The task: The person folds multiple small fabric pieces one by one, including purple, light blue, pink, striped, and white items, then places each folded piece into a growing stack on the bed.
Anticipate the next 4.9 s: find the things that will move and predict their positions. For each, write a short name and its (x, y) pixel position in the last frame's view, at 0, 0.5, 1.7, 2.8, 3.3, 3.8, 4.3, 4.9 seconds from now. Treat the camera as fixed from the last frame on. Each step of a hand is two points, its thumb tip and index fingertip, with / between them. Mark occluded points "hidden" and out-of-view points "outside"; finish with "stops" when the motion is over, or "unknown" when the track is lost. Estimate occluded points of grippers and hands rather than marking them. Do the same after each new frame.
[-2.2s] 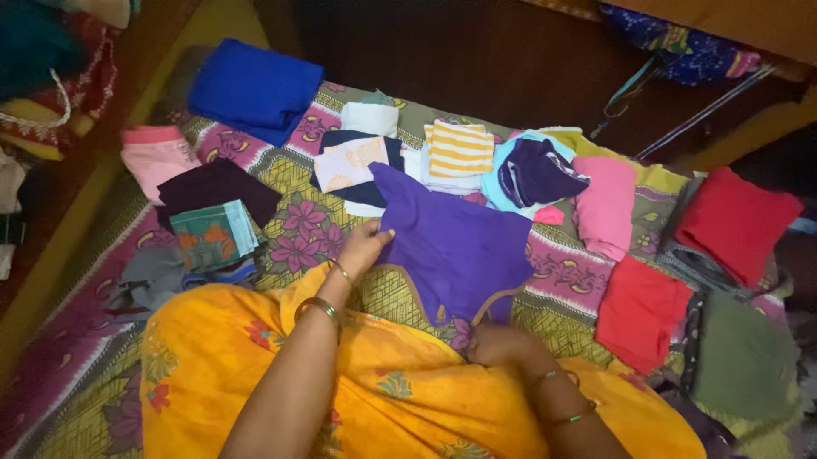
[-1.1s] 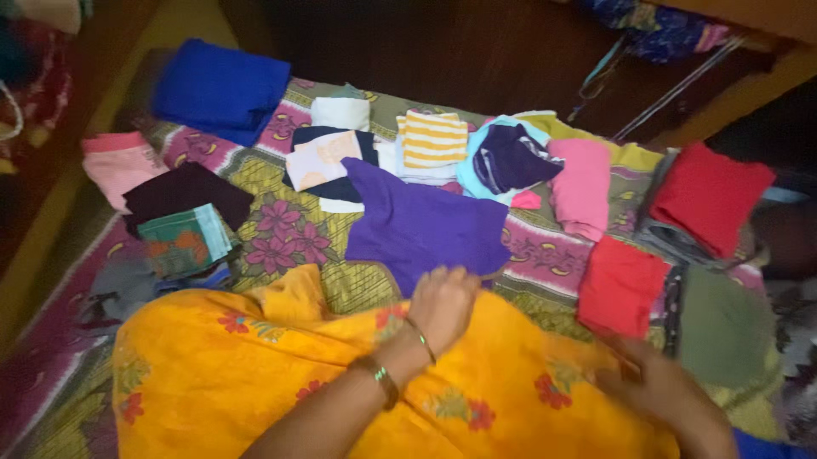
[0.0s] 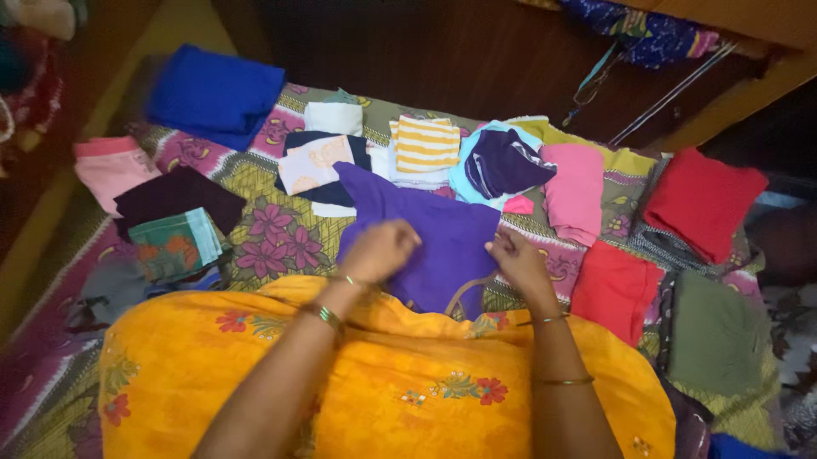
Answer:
purple top with brown trim: (431, 242) (424, 241) (459, 220) (489, 218) (484, 219) (481, 219) (445, 249) (441, 252)
left hand: (411, 241)/(412, 241) (366, 226)/(343, 216) (357, 198)/(360, 178) (363, 203)/(369, 183) (356, 209)/(363, 184) (342, 205)/(342, 177) (346, 241)/(360, 220) (350, 244)/(363, 235)
right hand: (488, 246)/(498, 229) (486, 249)/(502, 249) (530, 207)/(526, 202) (581, 217)/(601, 204) (601, 217)/(609, 207) (615, 221)/(629, 217) (530, 276)/(519, 266) (507, 262)/(518, 268)

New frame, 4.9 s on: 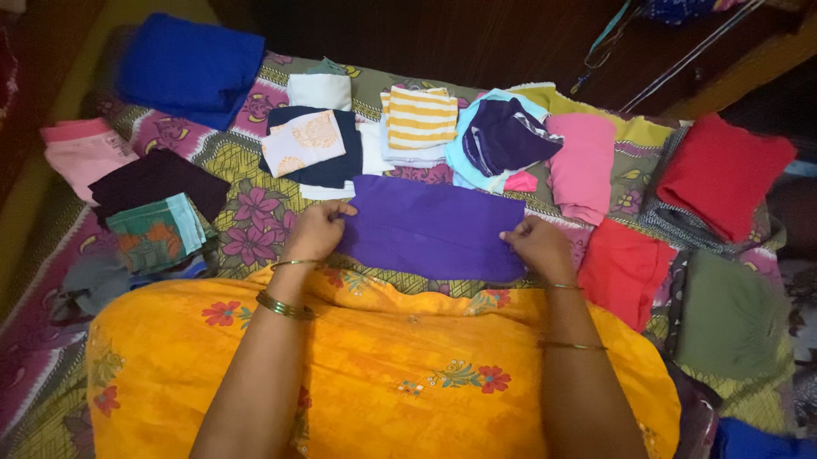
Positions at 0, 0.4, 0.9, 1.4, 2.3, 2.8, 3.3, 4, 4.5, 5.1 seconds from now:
purple top with brown trim: (430, 229) (427, 228) (429, 221) (428, 210) (481, 224) (478, 245) (456, 210) (470, 211) (466, 248) (437, 252)
left hand: (338, 223)/(353, 213) (331, 216)/(343, 209) (327, 219)/(341, 216) (333, 200)/(343, 188) (320, 190)/(320, 183) (371, 170)/(372, 160) (442, 208)/(447, 194) (456, 221)/(468, 205) (425, 224)/(458, 188) (383, 260)/(407, 258)
right hand: (504, 237)/(516, 243) (519, 221)/(522, 232) (520, 205)/(522, 209) (519, 216)/(530, 174) (645, 230)/(660, 216) (608, 219)/(618, 213) (470, 228)/(463, 205) (476, 235)/(489, 227) (517, 248)/(516, 222) (477, 295)/(468, 272)

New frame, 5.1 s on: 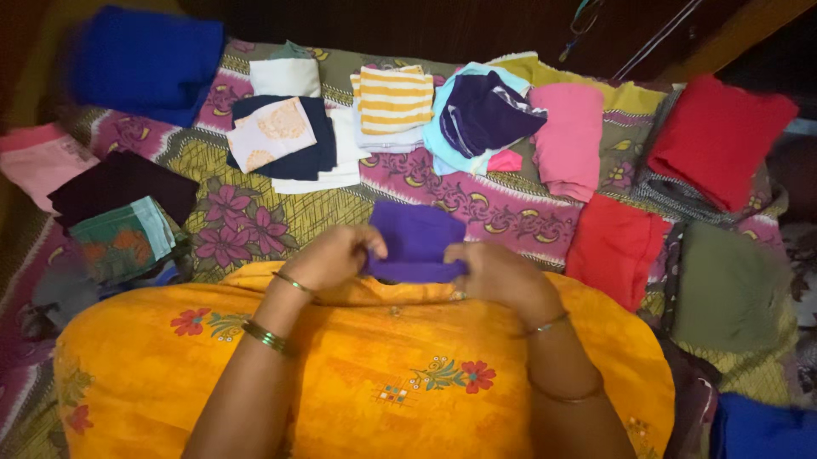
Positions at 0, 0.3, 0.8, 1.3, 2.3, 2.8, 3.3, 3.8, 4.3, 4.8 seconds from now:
purple top with brown trim: (416, 242) (412, 247) (417, 236) (409, 235) (420, 214) (412, 258) (410, 276) (419, 288) (401, 212) (418, 203)
left hand: (360, 255)/(385, 251) (365, 260)/(386, 256) (382, 231)/(376, 205) (380, 232)/(367, 205) (398, 207)/(414, 215) (406, 254)/(424, 232) (404, 267)/(428, 259) (413, 281)/(432, 280) (389, 230)/(401, 203) (393, 222)/(403, 195)
right hand: (459, 283)/(449, 261) (453, 278)/(448, 261) (462, 234)/(472, 232) (408, 268)/(400, 221) (425, 220)/(422, 196) (433, 225)/(422, 192) (444, 239)/(433, 221) (447, 225)/(440, 220) (391, 258)/(403, 200) (411, 249)/(417, 204)

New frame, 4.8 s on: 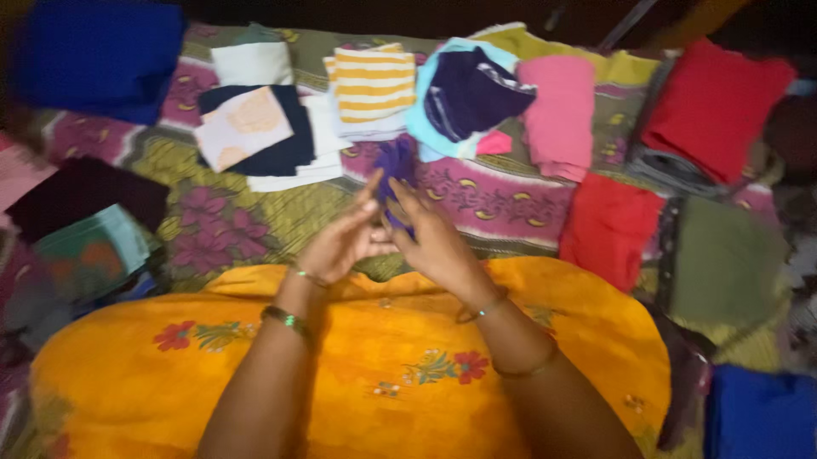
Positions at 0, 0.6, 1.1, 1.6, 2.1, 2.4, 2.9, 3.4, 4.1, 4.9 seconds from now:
purple top with brown trim: (397, 182) (500, 154) (681, 92) (562, 93) (550, 99) stops
dark purple underwear with white trim: (475, 93) (475, 93) (475, 93) (475, 93) (475, 93) (470, 97) (391, 209) (399, 219) (414, 179) (414, 179)
mint green underwear: (424, 120) (424, 120) (424, 120) (424, 120) (424, 120) (424, 120) (424, 120) (424, 120) (424, 120) (379, 177)
left hand: (372, 204)/(382, 172) (381, 205)/(405, 179) (387, 209)/(412, 189) (394, 213)/(417, 193) (389, 215)/(402, 207) (390, 213)/(403, 206) (361, 187)/(383, 189) (397, 245)/(411, 217) (380, 205)/(387, 191) (404, 207)/(379, 155)
right hand: (394, 231)/(398, 181) (484, 158)/(479, 123) (648, 111)/(690, 70) (514, 161)/(536, 120) (437, 193)/(428, 155) (458, 165)/(455, 130) (444, 201)/(433, 186) (423, 239)/(419, 186) (456, 182)/(461, 154) (410, 181)/(397, 172)

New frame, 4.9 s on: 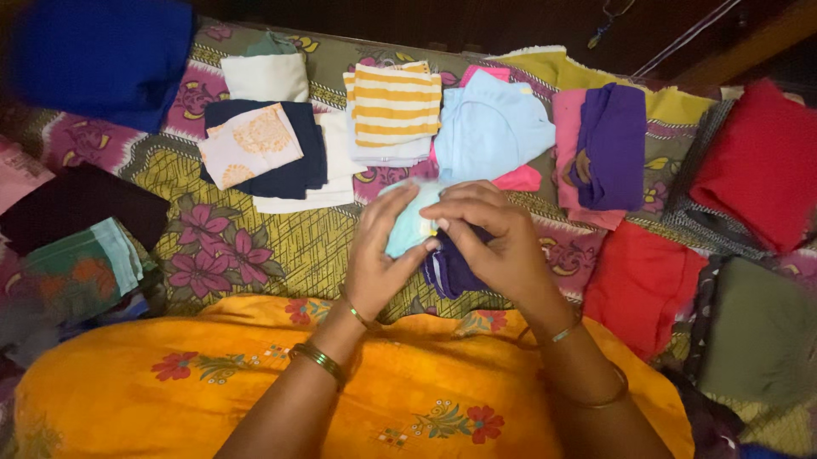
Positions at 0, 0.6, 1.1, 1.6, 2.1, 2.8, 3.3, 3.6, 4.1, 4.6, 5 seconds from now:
mint green underwear: (411, 215) (409, 189) (359, 166) (399, 251) (415, 234) (400, 297) (362, 286) (348, 312) (391, 322) (440, 385) (518, 357)
left hand: (432, 244)/(411, 189) (329, 197)/(353, 196) (274, 182)/(303, 159) (341, 201)/(392, 194) (341, 198)/(371, 181) (387, 293)/(389, 268) (211, 264)/(215, 243) (112, 259)/(120, 251) (386, 300)/(385, 269) (420, 355)/(456, 329) (407, 292)/(399, 231)
right hand: (444, 222)/(432, 213) (563, 185)/(557, 170) (491, 214)/(487, 192) (467, 248)/(473, 166) (486, 218)/(486, 200) (416, 332)/(416, 248) (518, 276)/(524, 246) (582, 258)/(594, 234) (436, 315)/(440, 261) (466, 358)/(476, 319) (637, 381)/(650, 369)

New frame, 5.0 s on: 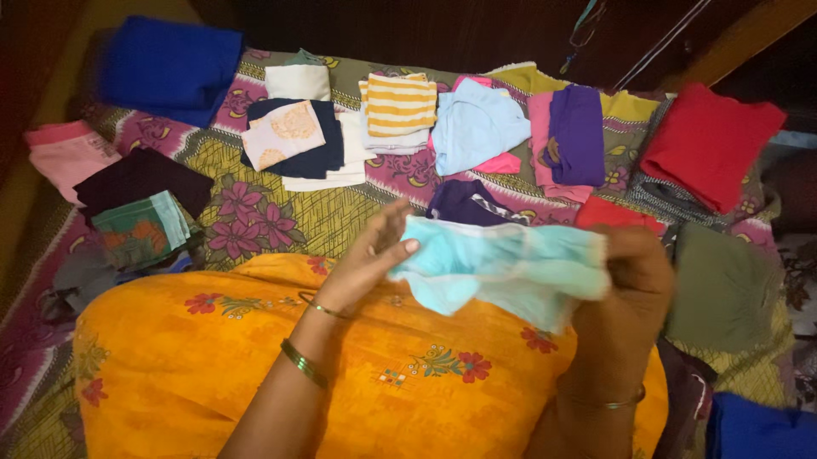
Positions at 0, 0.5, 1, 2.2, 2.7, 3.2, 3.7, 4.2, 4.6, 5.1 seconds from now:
mint green underwear: (498, 265) (517, 253) (402, 284) (398, 253) (472, 213) (466, 214) (483, 226) (466, 227) stops
left hand: (415, 241)/(409, 199) (386, 241)/(391, 228) (366, 215)/(382, 197) (365, 215)/(374, 203) (445, 230)/(424, 178) (438, 241)/(442, 193) (446, 244)/(449, 211) (461, 153)/(462, 113) (458, 124)/(454, 102) (468, 126)/(469, 105)
right hand: (582, 268)/(593, 264) (652, 259)/(654, 255) (438, 350)/(426, 347) (422, 251)/(422, 233) (492, 207)/(493, 192) (464, 222)/(468, 184) (446, 242)/(458, 203) (493, 181)/(507, 159) (501, 183)/(511, 162) (501, 180)/(513, 160)

